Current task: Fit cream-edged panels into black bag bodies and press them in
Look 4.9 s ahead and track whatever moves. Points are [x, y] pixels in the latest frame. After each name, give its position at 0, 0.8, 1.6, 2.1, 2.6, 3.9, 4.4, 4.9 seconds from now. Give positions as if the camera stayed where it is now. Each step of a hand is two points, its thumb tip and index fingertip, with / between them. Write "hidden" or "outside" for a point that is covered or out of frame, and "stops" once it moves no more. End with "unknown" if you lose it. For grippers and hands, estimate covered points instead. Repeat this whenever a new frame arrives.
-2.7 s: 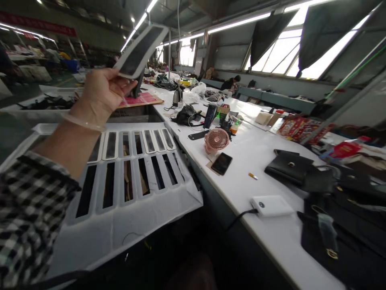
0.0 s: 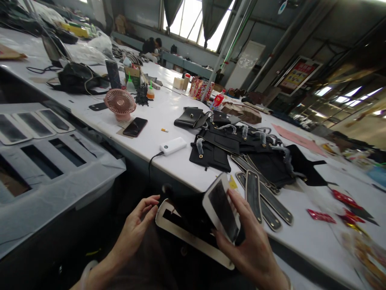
cream-edged black panel: [223, 209] [195, 225] [193, 229] [193, 228] [193, 226] [199, 232] stops
black bag body: [192, 226] [176, 246] [176, 247] [176, 249] [176, 245] [169, 246] stops
right hand: [220, 226]/[229, 192] [203, 243]/[192, 207] [192, 234]/[183, 215] [191, 224]/[183, 212] [180, 216]/[176, 209] [175, 221]/[164, 211] stops

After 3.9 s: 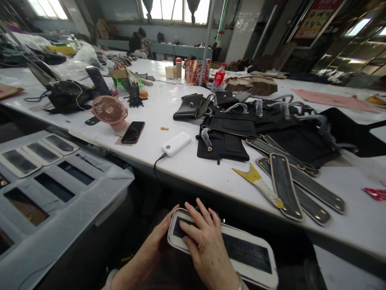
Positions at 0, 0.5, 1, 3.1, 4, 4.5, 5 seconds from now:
cream-edged black panel: [222, 247] [222, 246] [224, 248] [223, 246] [213, 244] [216, 244] [222, 250]
black bag body: [187, 270] [186, 267] [187, 267] [223, 226] [214, 222] [230, 277] [233, 282]
left hand: [169, 215]/[179, 206] [171, 218]/[180, 210] [175, 220]/[177, 210] [247, 284]/[281, 287] outside [255, 255]/[276, 265] [268, 246]/[276, 259]

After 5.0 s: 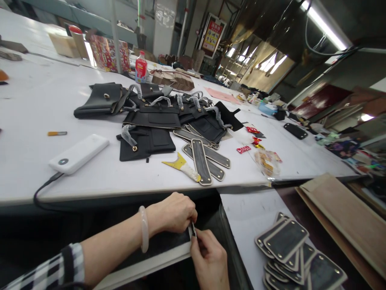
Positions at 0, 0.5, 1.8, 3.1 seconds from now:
cream-edged black panel: [151, 253] [147, 255] [155, 250] [165, 240]
black bag body: [162, 276] [161, 278] [165, 276] [176, 263]
right hand: [192, 238]/[188, 233] [191, 235]/[187, 245] [192, 224]/[184, 234] [175, 232]/[179, 217]

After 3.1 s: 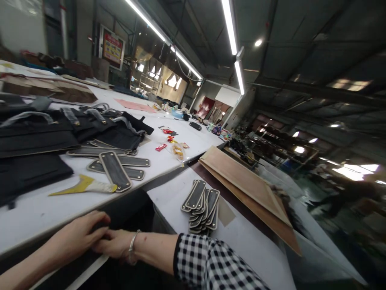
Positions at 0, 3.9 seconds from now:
cream-edged black panel: [71, 271] outside
black bag body: [93, 280] outside
left hand: [108, 225]/[111, 226] [81, 253]/[93, 243]
right hand: [84, 251]/[97, 238] [77, 240]/[83, 244]

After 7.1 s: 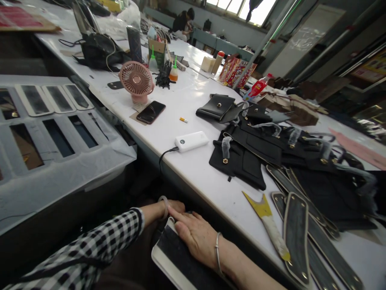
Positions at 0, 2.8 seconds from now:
cream-edged black panel: [188, 267] [190, 257]
black bag body: [166, 278] outside
left hand: [195, 216]/[189, 217] outside
right hand: [177, 223]/[168, 206] outside/[223, 285]

